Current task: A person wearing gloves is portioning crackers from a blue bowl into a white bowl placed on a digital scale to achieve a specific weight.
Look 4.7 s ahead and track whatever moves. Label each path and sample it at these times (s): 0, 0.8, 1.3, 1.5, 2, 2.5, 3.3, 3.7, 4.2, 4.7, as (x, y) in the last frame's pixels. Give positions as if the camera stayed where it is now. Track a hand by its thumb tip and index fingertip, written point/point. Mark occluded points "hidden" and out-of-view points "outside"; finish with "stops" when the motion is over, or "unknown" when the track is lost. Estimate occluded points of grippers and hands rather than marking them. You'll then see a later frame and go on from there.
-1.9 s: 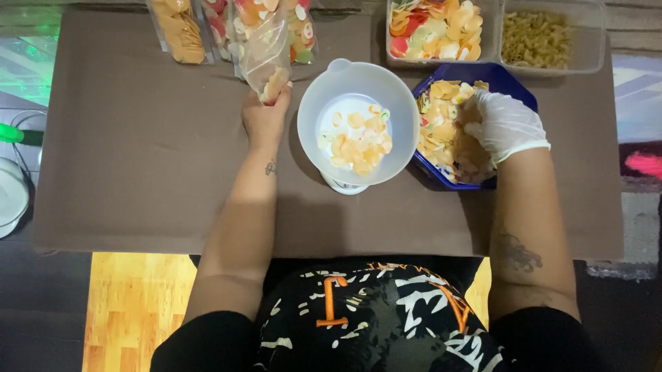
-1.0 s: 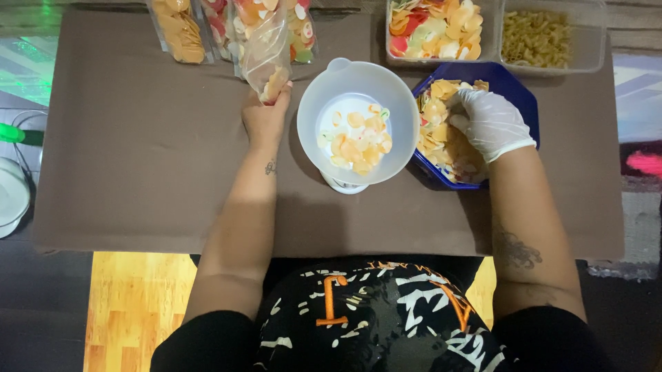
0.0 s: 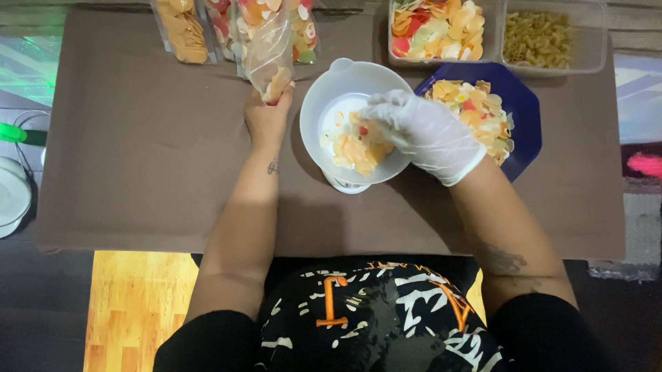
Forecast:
right hand: (379, 128)/(359, 112) (461, 139)/(456, 140) (455, 138)/(455, 120) (450, 141)/(462, 119) (468, 135)/(475, 141) (459, 131)/(467, 128) (436, 98)/(432, 81) (454, 140)/(454, 130) (449, 138)/(451, 129) (470, 130)/(476, 127)

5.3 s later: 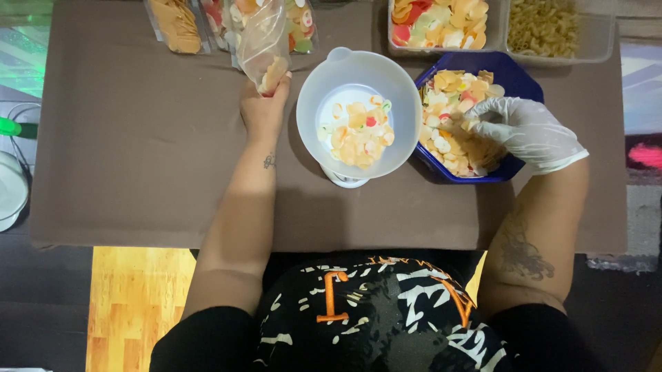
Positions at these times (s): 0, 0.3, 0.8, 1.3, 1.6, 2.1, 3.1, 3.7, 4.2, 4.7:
pinch of pale crackers: (470, 122) (467, 113) (349, 119) hidden hidden hidden hidden hidden hidden hidden
pinch of orange and white crackers: hidden hidden hidden hidden hidden hidden (458, 119) (377, 111) (352, 106) hidden
right hand: (470, 125)/(469, 124) (469, 116)/(470, 113) (367, 121)/(346, 121) (413, 75)/(392, 62) (453, 87)/(446, 80) (456, 118)/(436, 96) (455, 125)/(462, 131) (382, 117)/(393, 130) (360, 106)/(379, 110) (448, 104)/(448, 104)

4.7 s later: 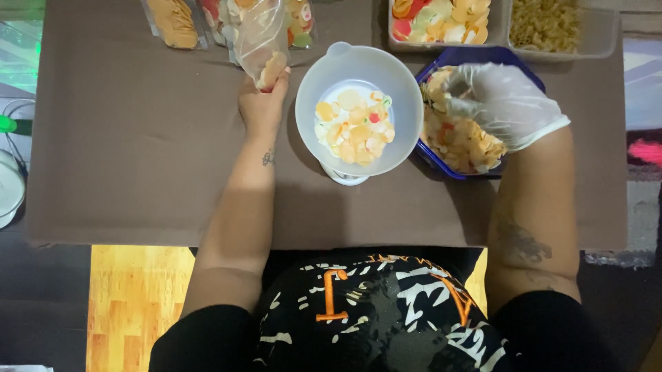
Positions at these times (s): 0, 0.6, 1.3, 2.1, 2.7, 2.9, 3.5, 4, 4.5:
pinch of pale crackers: hidden (433, 111) (407, 114) hidden hidden hidden hidden hidden hidden
pinch of pale crackers: hidden hidden hidden hidden (460, 118) (477, 106) (376, 139) hidden hidden
right hand: (448, 101)/(448, 100) (446, 115)/(435, 116) (411, 117)/(399, 103) (462, 139)/(445, 124) (462, 121)/(465, 116) (476, 109)/(480, 100) (380, 135)/(374, 128) (388, 106)/(379, 89) (454, 147)/(452, 138)

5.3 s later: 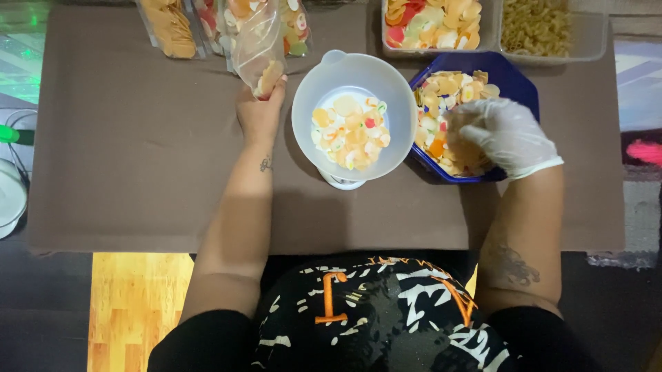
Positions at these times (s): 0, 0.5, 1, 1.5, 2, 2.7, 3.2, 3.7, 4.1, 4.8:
pinch of pink and white crackers: hidden (445, 125) (462, 115) (366, 119) hidden hidden hidden hidden hidden hidden
right hand: (466, 131)/(454, 117) (450, 133)/(451, 124) (464, 120)/(469, 113) (370, 120)/(369, 117) (380, 104)/(364, 94) (437, 139)/(438, 141) (483, 109)/(486, 104) (450, 143)/(444, 126) (457, 133)/(460, 127) (489, 110)/(481, 106)

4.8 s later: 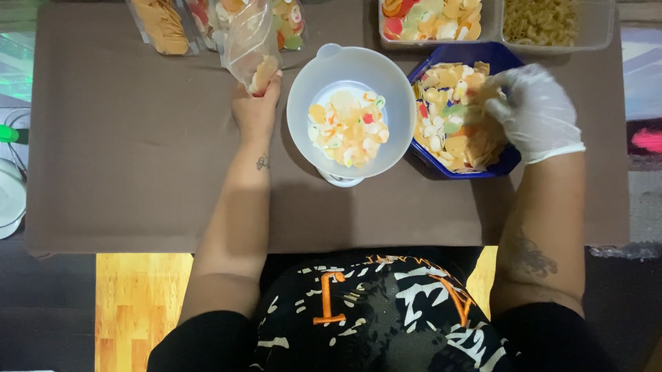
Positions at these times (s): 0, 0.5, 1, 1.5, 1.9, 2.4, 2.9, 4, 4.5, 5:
right hand: (491, 102)/(482, 97) (421, 113)/(428, 130) (426, 118)/(425, 119) (435, 136)/(427, 129) (440, 135)/(432, 130) (434, 145)/(433, 139) (444, 135)/(437, 133) (416, 83)/(389, 70) (465, 129)/(464, 99) (468, 107)/(456, 98)

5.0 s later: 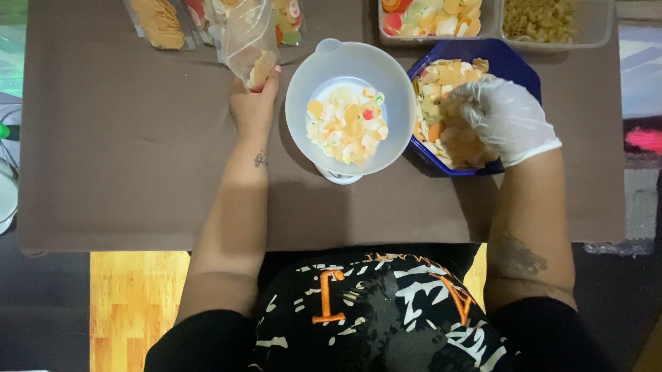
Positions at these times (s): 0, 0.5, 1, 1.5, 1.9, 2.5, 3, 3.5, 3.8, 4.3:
pinch of pale crackers: hidden hidden hidden hidden hidden (423, 110) (374, 105) hidden hidden hidden
right hand: (468, 104)/(455, 95) (443, 130)/(450, 135) (419, 88)/(434, 88) (447, 107)/(439, 97) (428, 104)/(420, 105) (427, 112)/(427, 115) (386, 112)/(370, 105) (441, 93)/(426, 83) (414, 119)/(412, 96) (420, 104)/(428, 96)

